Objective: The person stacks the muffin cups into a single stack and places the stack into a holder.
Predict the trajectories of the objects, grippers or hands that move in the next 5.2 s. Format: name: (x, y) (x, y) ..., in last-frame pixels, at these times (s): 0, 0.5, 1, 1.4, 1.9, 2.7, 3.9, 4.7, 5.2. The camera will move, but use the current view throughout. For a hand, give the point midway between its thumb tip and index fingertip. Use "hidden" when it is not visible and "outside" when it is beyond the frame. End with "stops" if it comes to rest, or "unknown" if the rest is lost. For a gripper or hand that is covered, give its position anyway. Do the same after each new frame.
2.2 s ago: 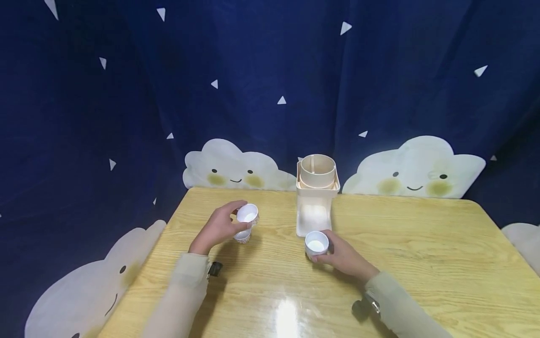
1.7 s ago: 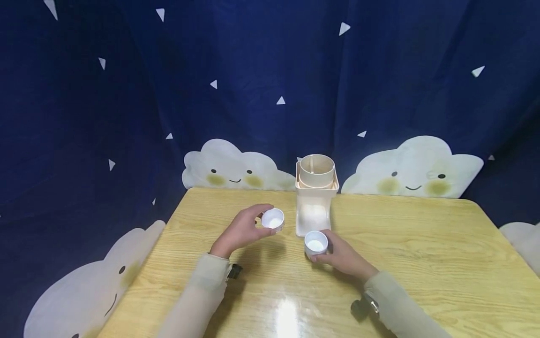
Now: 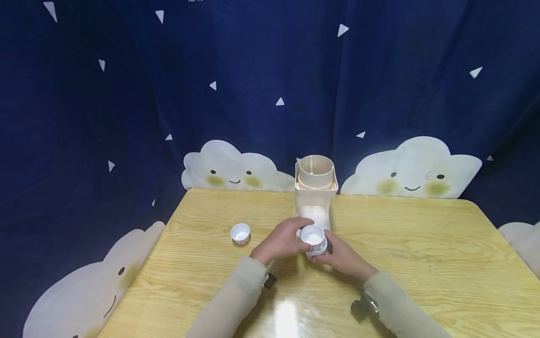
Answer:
white paper muffin cup: (240, 234) (240, 234) (240, 234) (240, 234) (240, 234) (240, 234) (242, 233) (253, 231) (268, 226)
left hand: (315, 235) (317, 239) (316, 239) (311, 239) (295, 234) (254, 222) (246, 232) (257, 230) (271, 225)

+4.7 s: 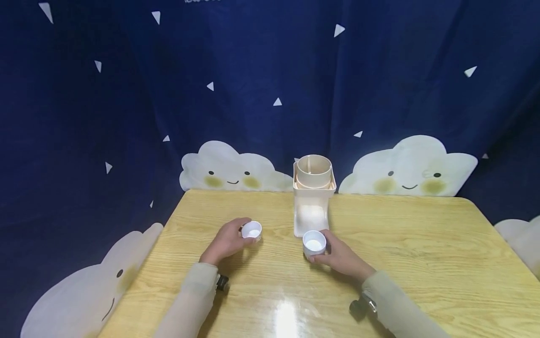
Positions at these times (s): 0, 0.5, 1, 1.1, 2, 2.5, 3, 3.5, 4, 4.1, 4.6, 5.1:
white paper muffin cup: (251, 231) (266, 226) (277, 228) (280, 227) (308, 231) (314, 235) (313, 237) (314, 239) stops
left hand: (256, 230) (270, 225) (281, 227) (284, 227) (313, 229) (317, 233) (316, 235) (310, 233) (301, 234) (302, 236) (302, 237) (307, 231)

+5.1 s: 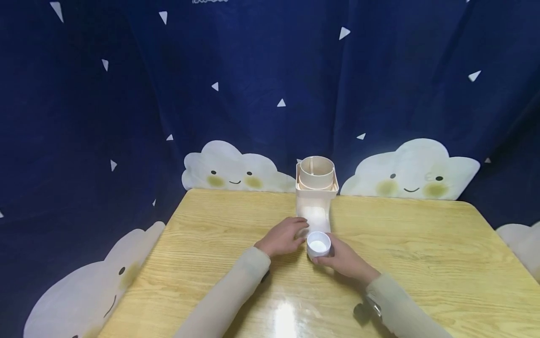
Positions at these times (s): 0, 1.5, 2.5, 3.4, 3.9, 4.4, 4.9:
white paper muffin cup: (318, 242) (341, 234) (366, 188) (351, 138) (323, 142) (317, 150) (317, 169)
stack of white muffin cups: (318, 246) (340, 239) (363, 196) (350, 146) (322, 149) (317, 157) (317, 170)
left hand: (309, 232) (315, 240) stops
right hand: (316, 248) (338, 239) (362, 190) (347, 140) (322, 144) (316, 152) (318, 156)

